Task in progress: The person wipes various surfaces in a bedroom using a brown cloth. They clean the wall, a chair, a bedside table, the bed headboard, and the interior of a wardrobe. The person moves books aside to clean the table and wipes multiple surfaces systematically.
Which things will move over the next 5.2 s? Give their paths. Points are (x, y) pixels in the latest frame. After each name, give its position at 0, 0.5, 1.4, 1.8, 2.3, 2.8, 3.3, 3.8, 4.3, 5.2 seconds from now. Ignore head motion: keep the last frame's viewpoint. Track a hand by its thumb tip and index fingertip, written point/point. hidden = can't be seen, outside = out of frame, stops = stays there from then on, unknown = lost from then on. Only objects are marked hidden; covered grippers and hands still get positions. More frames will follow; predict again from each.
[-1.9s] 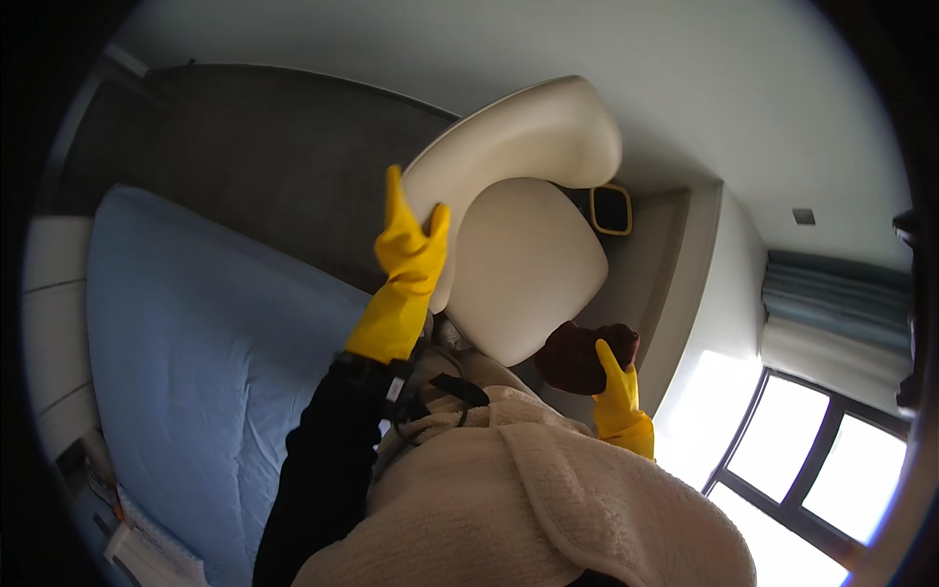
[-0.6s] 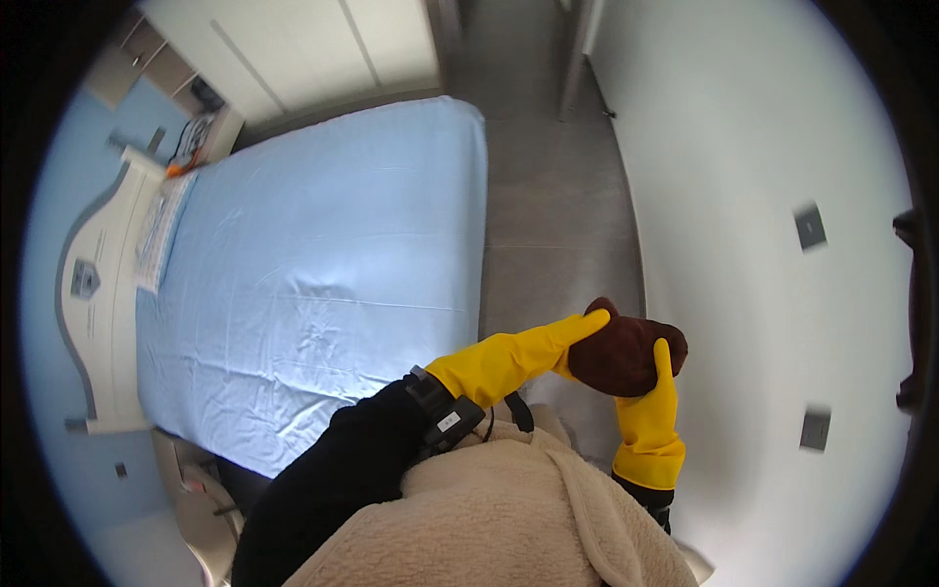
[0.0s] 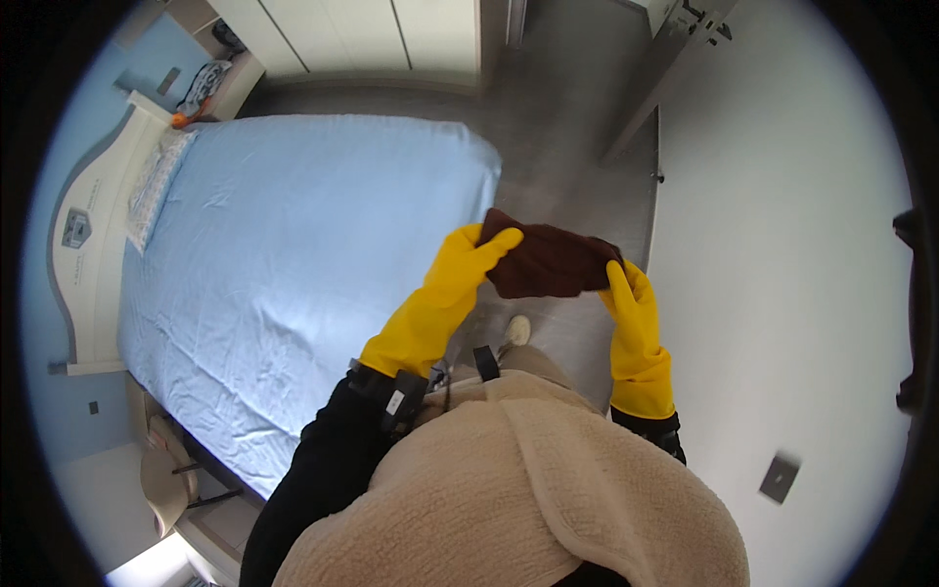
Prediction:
brown cloth: (549, 260) (552, 103) (505, 35) (387, 24) (275, 42) (227, 82) (167, 78) (117, 84) (133, 77) (116, 89)
left hand: (511, 236)/(508, 234) (539, 79)/(549, 95) (486, 16)/(483, 37) (391, 13)/(391, 27) (258, 45)/(265, 53) (213, 94)/(214, 93) (159, 81)/(160, 86) (117, 82)/(113, 89) (132, 83)/(130, 78) (131, 80)/(128, 74)
right hand: (615, 271)/(611, 256) (569, 113)/(570, 83) (497, 28)/(488, 24) (390, 15)/(388, 29) (299, 17)/(301, 27) (234, 41)/(234, 53) (227, 38)/(229, 45) (192, 57)/(190, 66) (208, 49)/(206, 56) (186, 62)/(186, 67)

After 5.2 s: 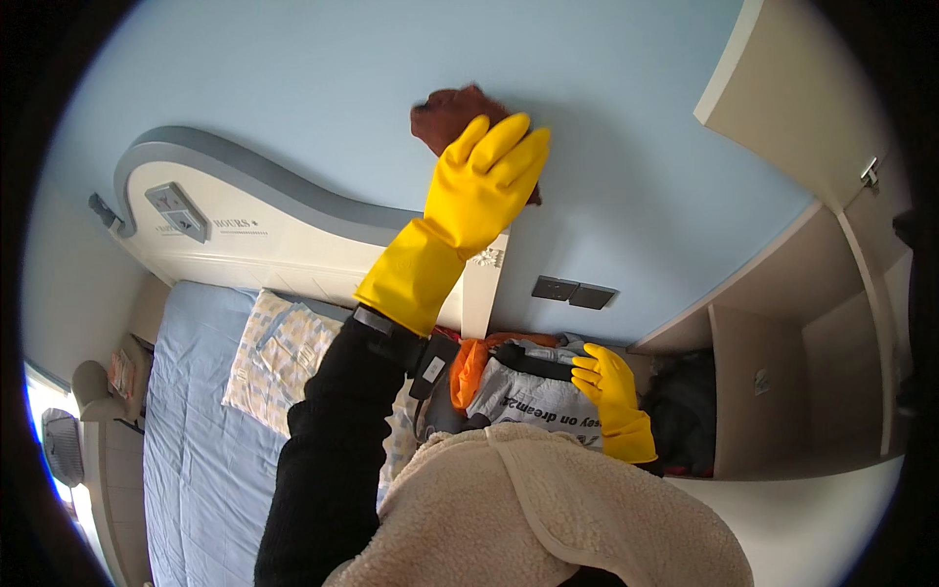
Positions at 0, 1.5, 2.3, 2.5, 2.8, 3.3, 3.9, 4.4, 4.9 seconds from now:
brown cloth: (462, 125) (424, 257) (387, 242) (412, 241) (393, 241) (462, 275) (502, 259) (484, 257) (438, 262)
left hand: (514, 185)/(535, 156) (431, 271)/(416, 225) (402, 259)/(403, 240) (464, 236)/(462, 218) (412, 239)/(402, 218) (514, 300)/(508, 260) (503, 258)/(502, 238) (494, 266)/(487, 240) (444, 240)/(454, 252)
right hand: (596, 361)/(585, 349) (469, 115)/(472, 102) (467, 103)/(481, 111) (459, 100)/(470, 95) (465, 94)/(486, 111) (461, 90)/(481, 106) (456, 88)/(482, 108) stops

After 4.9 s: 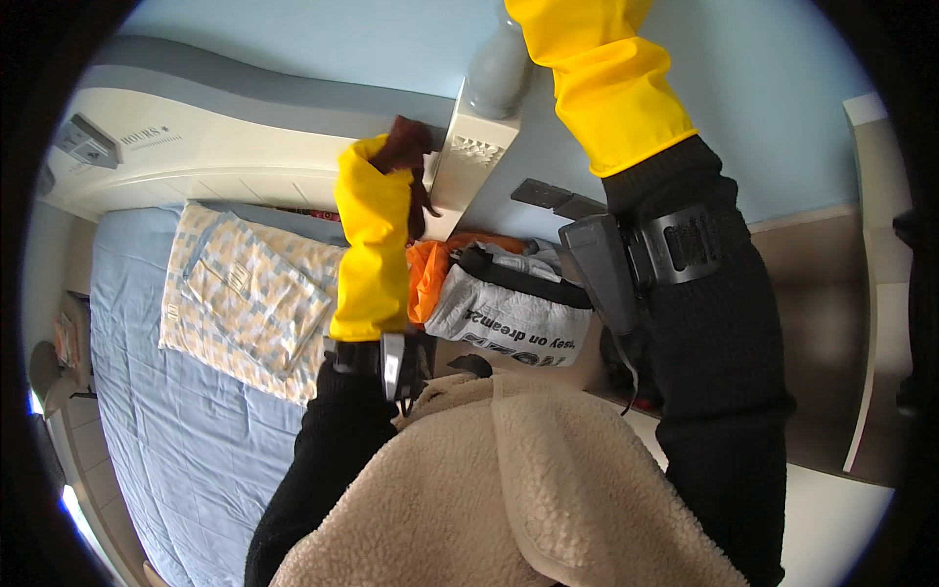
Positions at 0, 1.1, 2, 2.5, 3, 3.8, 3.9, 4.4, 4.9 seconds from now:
brown cloth: (406, 158) (460, 123) (459, 162) (471, 129) (420, 179) (431, 171) (435, 207) (508, 219) (456, 225)
left hand: (417, 130)/(428, 146) (479, 117)/(466, 88) (444, 125)/(456, 123) (544, 146)/(552, 124) (425, 163)/(425, 123) (431, 149)/(446, 133) (420, 170)/(436, 149) (375, 138)/(407, 122) (412, 102)/(398, 117)
right hand: outside outside outside outside outside outside (534, 29)/outside (530, 192)/(530, 165) (479, 221)/(477, 178)

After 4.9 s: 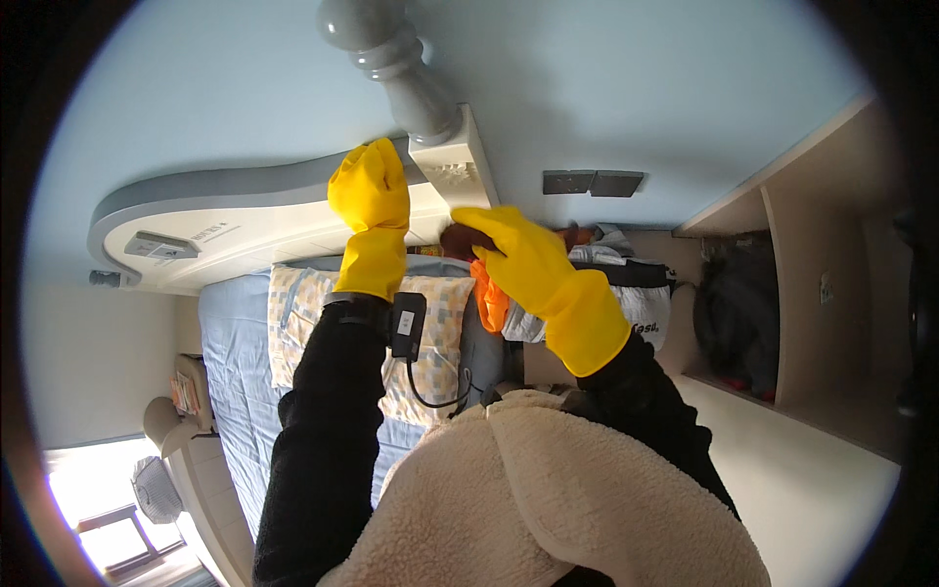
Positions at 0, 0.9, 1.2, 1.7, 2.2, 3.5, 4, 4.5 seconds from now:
brown cloth: (465, 241) (472, 164) (496, 277) (493, 250) (362, 255) (350, 223) (476, 205) (302, 217)
left hand: (393, 146)/(390, 162) (386, 154)/(386, 153) (399, 156)/(393, 157) (419, 245)/(437, 240) (345, 239)/(339, 235) (364, 226)/(339, 232) (499, 229)/(490, 218) (287, 228)/(276, 211)
right hand: (487, 231)/(471, 192) (483, 199)/(486, 160) (492, 229)/(490, 234) (487, 214)/(479, 212) (474, 169)/(483, 114) (438, 3)/outside (436, 5)/outside (381, 43)/outside

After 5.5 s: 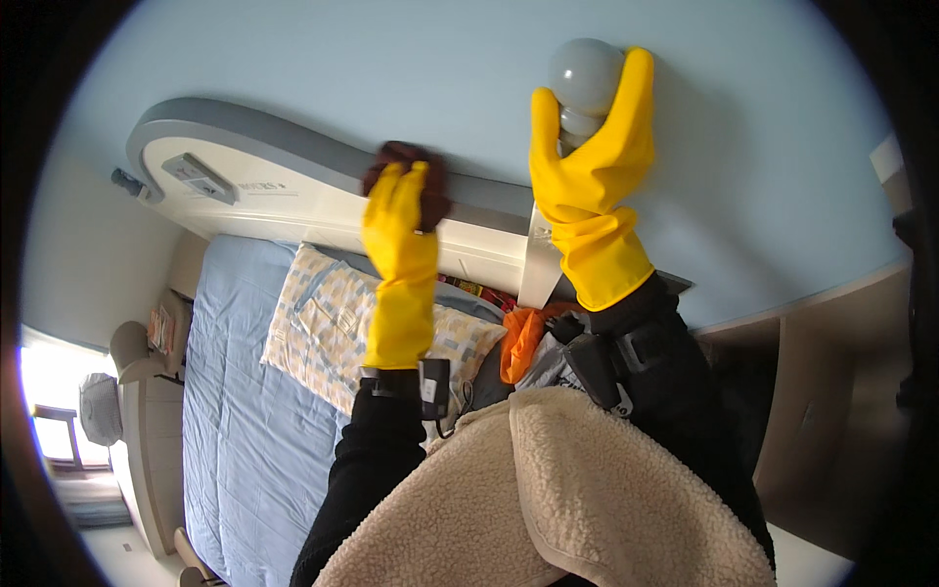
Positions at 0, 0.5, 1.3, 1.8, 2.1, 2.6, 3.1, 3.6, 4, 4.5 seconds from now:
brown cloth: (415, 179) (504, 200) (514, 208) (420, 189) (440, 196) (474, 206) (440, 201) (495, 216) (393, 187) (516, 222)
left hand: (430, 198)/(428, 171) (527, 229)/(521, 189) (525, 237)/(517, 197) (435, 195)/(418, 168) (457, 206)/(445, 179) (471, 214)/(469, 188) (452, 206)/(442, 169) (492, 222)/(493, 194) (404, 199)/(412, 166) (514, 237)/(512, 210)
right hand: (542, 92)/(627, 55) (539, 94)/(623, 54) (529, 94)/(611, 51) (529, 97)/(610, 52) (528, 96)/(609, 52) (526, 98)/(600, 53) (527, 98)/(601, 57) (528, 100)/(602, 57) (526, 102)/(602, 58) (535, 100)/(617, 58)

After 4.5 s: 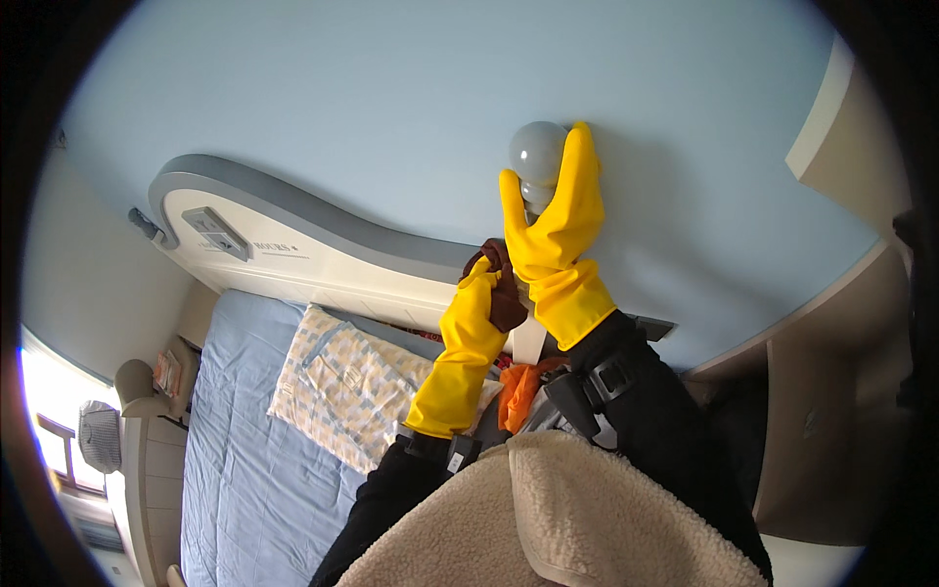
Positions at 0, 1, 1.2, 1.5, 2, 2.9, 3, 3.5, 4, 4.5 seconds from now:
brown cloth: (502, 282) (506, 285) (496, 281) (431, 268) (468, 275) (325, 223) (299, 207) (205, 162) (181, 165) (336, 220)
left hand: (501, 295)/(498, 271) (512, 300)/(496, 270) (503, 277)/(500, 267) (435, 269)/(437, 244) (474, 272)/(457, 241) (329, 222)/(317, 199) (304, 211)/(288, 187) (212, 166)/(207, 152) (179, 157)/(180, 158) (348, 236)/(309, 217)
right hand: (507, 174)/(569, 130) (504, 177)/(561, 133) (503, 178)/(560, 134) (502, 178)/(557, 135) (508, 178)/(566, 134) (538, 176)/(608, 135) (544, 175)/(610, 136) (569, 181)/(625, 153) (576, 190)/(636, 167) (575, 173)/(613, 142)

